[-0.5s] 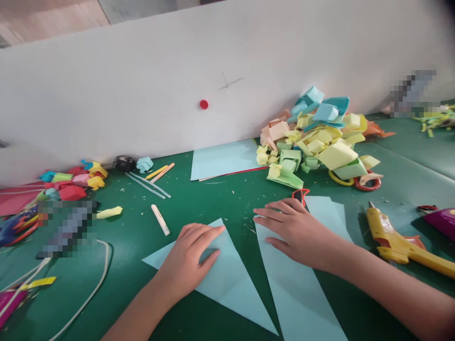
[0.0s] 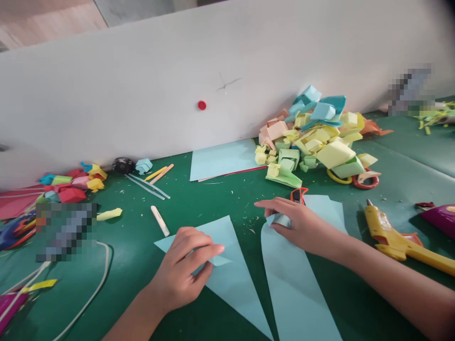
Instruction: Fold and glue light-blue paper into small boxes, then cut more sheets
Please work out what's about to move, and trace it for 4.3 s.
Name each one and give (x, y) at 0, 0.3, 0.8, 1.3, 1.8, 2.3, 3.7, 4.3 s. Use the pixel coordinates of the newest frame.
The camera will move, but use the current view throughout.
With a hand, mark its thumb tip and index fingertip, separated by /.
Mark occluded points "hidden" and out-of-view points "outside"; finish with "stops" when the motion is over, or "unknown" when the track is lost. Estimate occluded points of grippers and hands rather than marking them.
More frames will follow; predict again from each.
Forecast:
light-blue paper folded into a triangle: (225, 270) (225, 270) (223, 268) (221, 260) (217, 246) (206, 223) (250, 235) (236, 215)
light-blue rectangular paper strip: (296, 284) (289, 282) (289, 281) (288, 276) (287, 268) (283, 253) (292, 272) (292, 272)
left hand: (205, 253)/(225, 250) (206, 252)/(226, 250) (206, 250)/(224, 247) (205, 246)/(220, 239) (199, 240)/(213, 236) (181, 234)/(190, 231) (206, 257)/(223, 269) (199, 240)/(207, 236)
right hand: (276, 222)/(255, 206) (272, 223)/(257, 203) (271, 217)/(258, 203) (272, 208)/(259, 189) (284, 237)/(264, 230) (281, 227)/(261, 216) (295, 215)/(265, 209) (278, 220)/(275, 226)

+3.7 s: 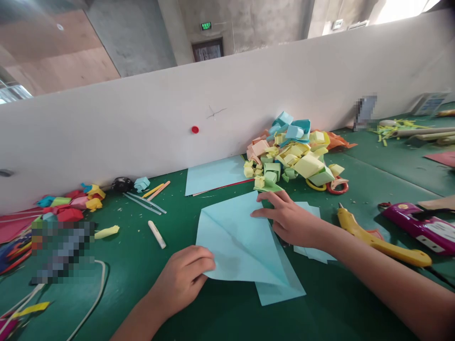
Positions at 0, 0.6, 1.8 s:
light-blue paper folded into a triangle: (238, 241) (226, 224) (231, 230)
left hand: (200, 263)/(214, 273) (193, 248)/(201, 245) (195, 256)/(216, 249)
right hand: (278, 221)/(252, 217) (262, 225)/(261, 232) (259, 214)/(252, 209)

